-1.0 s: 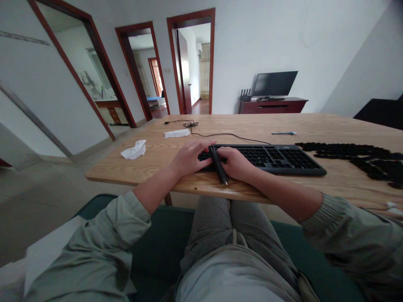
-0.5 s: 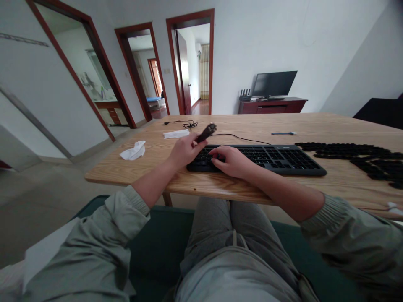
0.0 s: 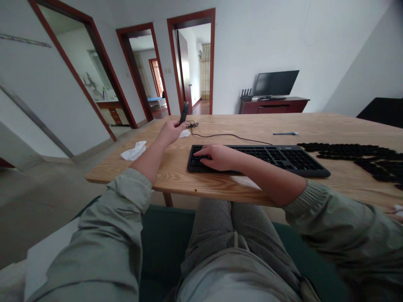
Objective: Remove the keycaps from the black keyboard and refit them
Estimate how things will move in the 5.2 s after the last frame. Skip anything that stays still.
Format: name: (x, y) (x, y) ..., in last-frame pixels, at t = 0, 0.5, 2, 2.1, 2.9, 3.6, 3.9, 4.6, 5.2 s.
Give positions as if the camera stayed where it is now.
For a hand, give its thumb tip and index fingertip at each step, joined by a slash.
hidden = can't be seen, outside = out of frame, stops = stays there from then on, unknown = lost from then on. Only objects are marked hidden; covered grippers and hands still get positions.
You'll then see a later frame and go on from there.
black pen-shaped tool: (184, 113) (186, 140) stops
black keycap: hidden hidden hidden hidden (399, 176) (277, 156) (277, 157) (278, 153) (283, 158)
left hand: (187, 124)/(184, 131) (185, 145)/(179, 148) stops
right hand: (204, 161)/(195, 158) (228, 150)/(225, 149) unknown

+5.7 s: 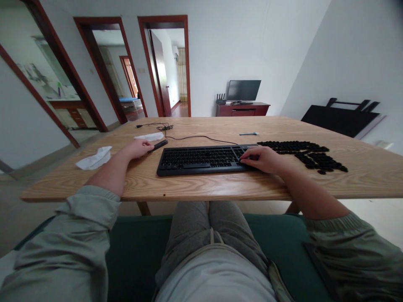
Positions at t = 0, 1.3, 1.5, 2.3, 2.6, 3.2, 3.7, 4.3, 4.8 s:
right hand: (242, 161)/(241, 161) (246, 161)/(242, 162) (247, 160)/(242, 161) (247, 161)/(242, 162) (246, 162)/(242, 161) (249, 164)/(240, 161) stops

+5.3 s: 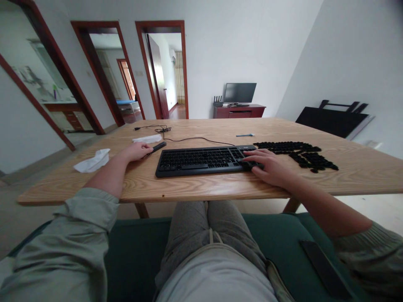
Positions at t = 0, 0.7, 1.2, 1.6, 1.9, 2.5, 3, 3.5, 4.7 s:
black keycap: hidden (330, 169) (321, 168) (304, 153) (249, 151) (240, 159) (237, 163) stops
right hand: (255, 166)/(245, 161) (334, 177)/(328, 171) (325, 174)/(322, 168) (306, 152)/(303, 151) (250, 145)/(248, 149) (242, 161)/(240, 159) (240, 164)/(235, 163) (238, 164)/(233, 164) (241, 163)/(235, 163)

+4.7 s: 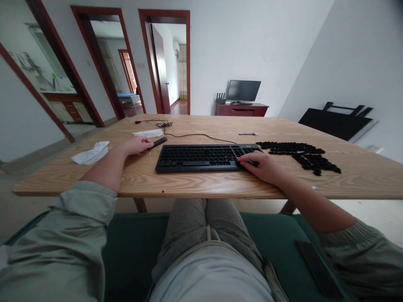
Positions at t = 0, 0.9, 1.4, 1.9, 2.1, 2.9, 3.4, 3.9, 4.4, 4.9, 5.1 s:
right hand: (243, 162)/(237, 162) (245, 168)/(237, 166) (243, 162)/(238, 163) (242, 163)/(237, 162) (242, 162)/(237, 162) (243, 163)/(237, 163) (245, 168)/(236, 163) (249, 167)/(239, 162) (295, 169)/(289, 163) (345, 178)/(344, 174) (340, 177)/(337, 173)

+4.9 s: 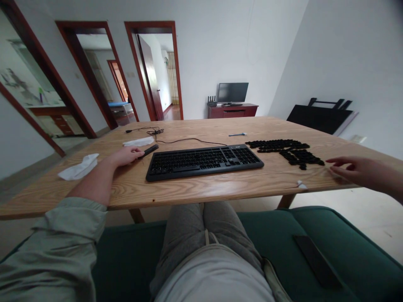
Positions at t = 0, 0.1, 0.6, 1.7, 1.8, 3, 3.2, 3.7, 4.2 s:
black keycap: hidden hidden (303, 166) (217, 153) (204, 148) (226, 145) (227, 149) (231, 161) (231, 160)
left hand: (147, 155)/(143, 157) (147, 155)/(143, 157) (148, 155)/(143, 158) (146, 150)/(142, 147) (152, 142)/(150, 138) (227, 149)/(225, 147) (228, 152)/(224, 151) (223, 160)/(222, 160) (223, 161)/(223, 161)
right hand: (329, 170)/(328, 167) (324, 170)/(321, 166) (308, 171)/(305, 166) (219, 152)/(218, 151) (205, 147)/(205, 147) (227, 146)/(226, 146) (228, 150)/(227, 151) (233, 162)/(232, 165) (232, 162)/(233, 164)

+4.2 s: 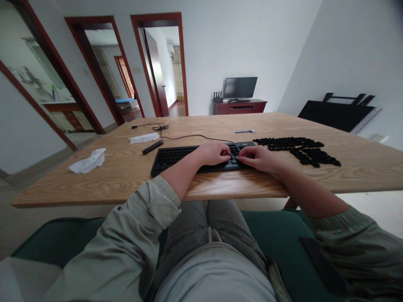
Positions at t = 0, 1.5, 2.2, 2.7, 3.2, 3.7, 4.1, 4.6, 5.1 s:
left hand: (229, 158)/(229, 158) (232, 161)/(237, 159) (235, 164)/(242, 161) stops

